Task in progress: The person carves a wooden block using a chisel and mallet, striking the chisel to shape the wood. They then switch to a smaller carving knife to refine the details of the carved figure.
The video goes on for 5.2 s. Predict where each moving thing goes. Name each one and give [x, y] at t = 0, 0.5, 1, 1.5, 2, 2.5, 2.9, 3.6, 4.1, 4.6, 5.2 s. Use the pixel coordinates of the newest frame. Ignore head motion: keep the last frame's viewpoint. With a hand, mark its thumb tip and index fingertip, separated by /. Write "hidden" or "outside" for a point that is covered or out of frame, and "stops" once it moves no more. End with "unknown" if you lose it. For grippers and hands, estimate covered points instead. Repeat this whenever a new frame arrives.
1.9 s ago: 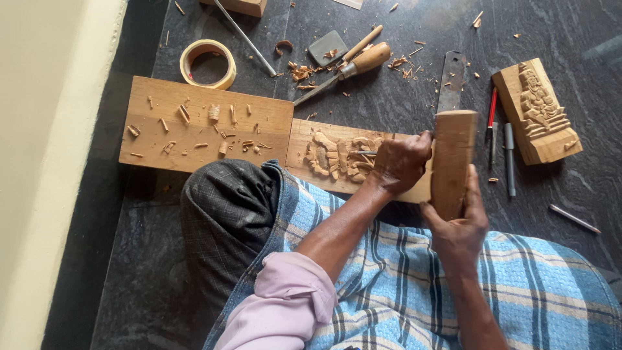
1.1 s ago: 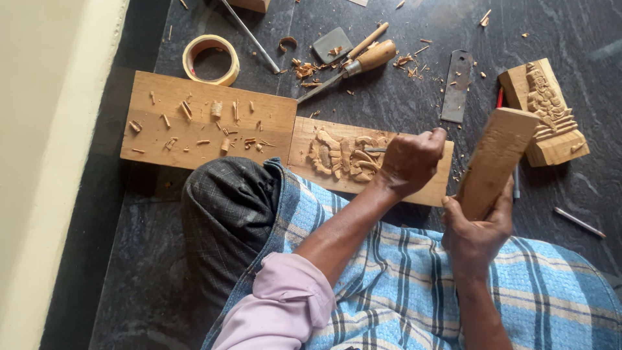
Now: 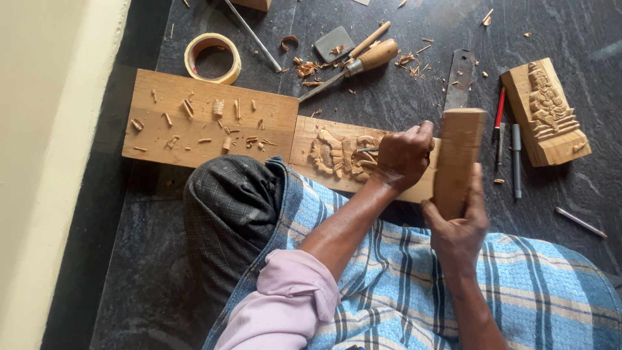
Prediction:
rectangular wooden mallet: [458, 163] [520, 150] [452, 150] [457, 143] [481, 115] [482, 103] [484, 107] [461, 116] [497, 112] [508, 113] [465, 122]
left hand: [425, 138]/[424, 138] [423, 131]/[423, 135] [422, 128]/[420, 130] [418, 122]/[418, 125] [413, 107]/[407, 105] [419, 105]/[414, 105] [419, 109]/[416, 111] [414, 110]/[415, 113] [418, 111]/[417, 119] [416, 117]/[419, 120] [411, 117]/[417, 124]
right hand: [426, 202]/[479, 164] [465, 187]/[517, 159] [435, 192]/[481, 148] [440, 184]/[487, 140] [453, 160]/[505, 116] [455, 150]/[507, 103] [457, 154]/[512, 109] [446, 162]/[481, 113] [470, 158]/[513, 116] [478, 161]/[524, 116] [453, 168]/[489, 122]

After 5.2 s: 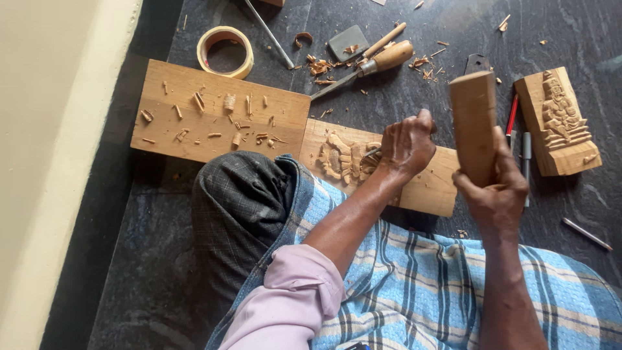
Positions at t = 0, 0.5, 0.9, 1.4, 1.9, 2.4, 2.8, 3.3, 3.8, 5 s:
rectangular wooden mallet: [475, 129] [472, 126] [475, 118] [512, 197] [538, 207] [488, 197] [496, 200] [482, 198] [492, 193] [482, 192]
small thin metal carving chisel: [379, 150] [379, 148] [383, 139] [400, 162] [398, 170] [399, 166] [398, 163] [397, 163] [396, 161] [393, 157]
left hand: [421, 121]/[426, 129] [419, 116]/[419, 116] [444, 105]/[437, 111] [456, 159]/[450, 162] [459, 166]/[446, 175] [456, 164]/[450, 172] [452, 165]/[446, 174] [451, 158]/[447, 168] [452, 158]/[445, 166] [447, 152]/[443, 163]
right hand: [461, 174]/[500, 130] [457, 171]/[492, 120] [458, 165]/[494, 116] [481, 225]/[512, 193] [498, 237]/[544, 210] [463, 238]/[504, 203] [463, 236]/[511, 208] [452, 233]/[502, 202] [456, 230]/[509, 202] [446, 227]/[499, 199]

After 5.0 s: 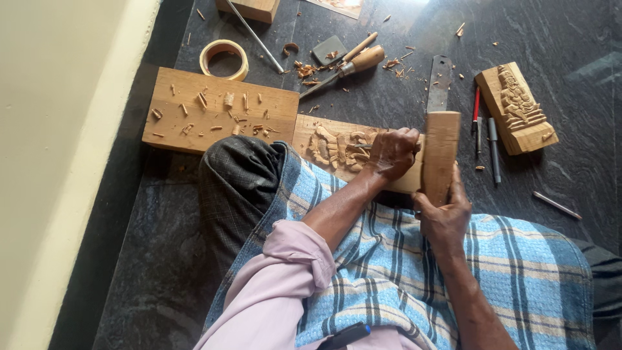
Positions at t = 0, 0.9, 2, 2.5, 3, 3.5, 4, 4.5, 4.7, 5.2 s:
rectangular wooden mallet: [440, 158] [442, 157] [440, 154] [454, 152] [440, 152] [448, 152] [441, 153] [434, 152] [434, 153] [438, 145]
left hand: [411, 137]/[410, 147] [410, 135]/[407, 144] [406, 129]/[406, 141] [412, 131]/[410, 138] [402, 128]/[405, 137] [408, 132]/[408, 139] [406, 130]/[407, 138] [406, 131]/[406, 138] [407, 130]/[407, 136] [407, 122]/[403, 129]
right hand: [415, 193]/[455, 163] [419, 192]/[453, 162] [423, 191]/[459, 157] [427, 186]/[466, 156] [419, 188]/[457, 155] [425, 189]/[463, 159] [422, 190]/[460, 154] [415, 186]/[454, 151] [416, 189]/[454, 154] [419, 181]/[460, 145]

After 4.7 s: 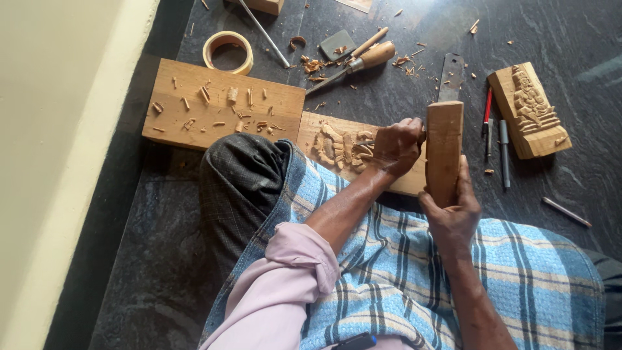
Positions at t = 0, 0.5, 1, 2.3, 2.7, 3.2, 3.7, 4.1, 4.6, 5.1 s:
rectangular wooden mallet: [444, 154] [449, 146] [435, 141] [462, 153] [451, 154] [446, 158] [452, 155] [446, 156] [453, 153] [443, 153]
left hand: [416, 129]/[416, 135] [417, 121]/[413, 128] [413, 117]/[411, 120] [423, 129]/[418, 138] [417, 136]/[416, 139] [416, 136]/[416, 143] [416, 137]/[417, 138] stops
right hand: [424, 191]/[466, 156] [428, 183]/[473, 147] [430, 180]/[464, 140] [439, 191]/[475, 159] [428, 192]/[468, 160] [427, 192]/[465, 158] [431, 191]/[471, 159] [426, 192]/[465, 157] [429, 192]/[471, 159] [424, 191]/[464, 156]

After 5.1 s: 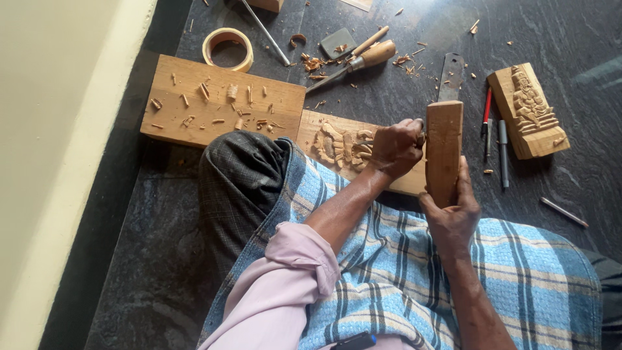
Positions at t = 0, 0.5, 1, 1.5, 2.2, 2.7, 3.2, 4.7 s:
rectangular wooden mallet: [444, 154] [451, 149] [446, 145] [443, 146] [476, 145] [446, 153] [452, 152] [447, 156]
right hand: [425, 191]/[465, 156] [428, 187]/[472, 152] [432, 184]/[469, 148] [427, 186]/[467, 150] [444, 183]/[489, 152] [429, 193]/[468, 157] [431, 190]/[473, 154] [431, 195]/[472, 158]

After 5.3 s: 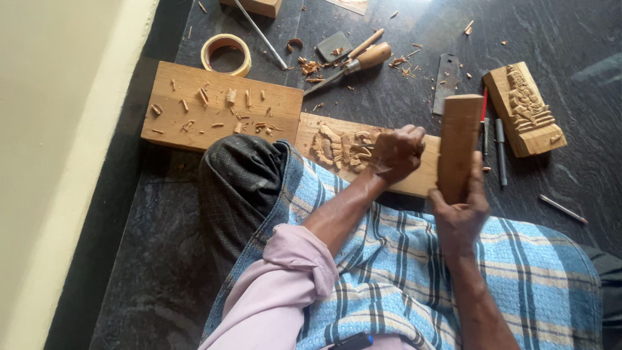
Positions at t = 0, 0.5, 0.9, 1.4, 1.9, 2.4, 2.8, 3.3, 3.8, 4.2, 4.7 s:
rectangular wooden mallet: [459, 150] [443, 154] [447, 153] [458, 153] [439, 157] [502, 164] [497, 172] [460, 191] [451, 189] [447, 188] [464, 189]
small thin metal carving chisel: [372, 147] [372, 147] [371, 146] [373, 148] [371, 149] [381, 157] stops
left hand: [416, 140]/[414, 144] [419, 139]/[417, 142] [413, 138]/[413, 144] [420, 141]/[418, 142] [414, 140]/[415, 143] [427, 152]/[426, 160] [425, 155]/[425, 162] [424, 163]/[426, 160] stops
right hand: [438, 189]/[478, 155] [430, 193]/[470, 157] [432, 192]/[471, 155] [436, 190]/[480, 156] [426, 195]/[464, 158] [463, 197]/[516, 164] [456, 207]/[495, 189] [424, 219]/[479, 193] [414, 218]/[469, 192] [415, 218]/[462, 192] [426, 214]/[468, 191]

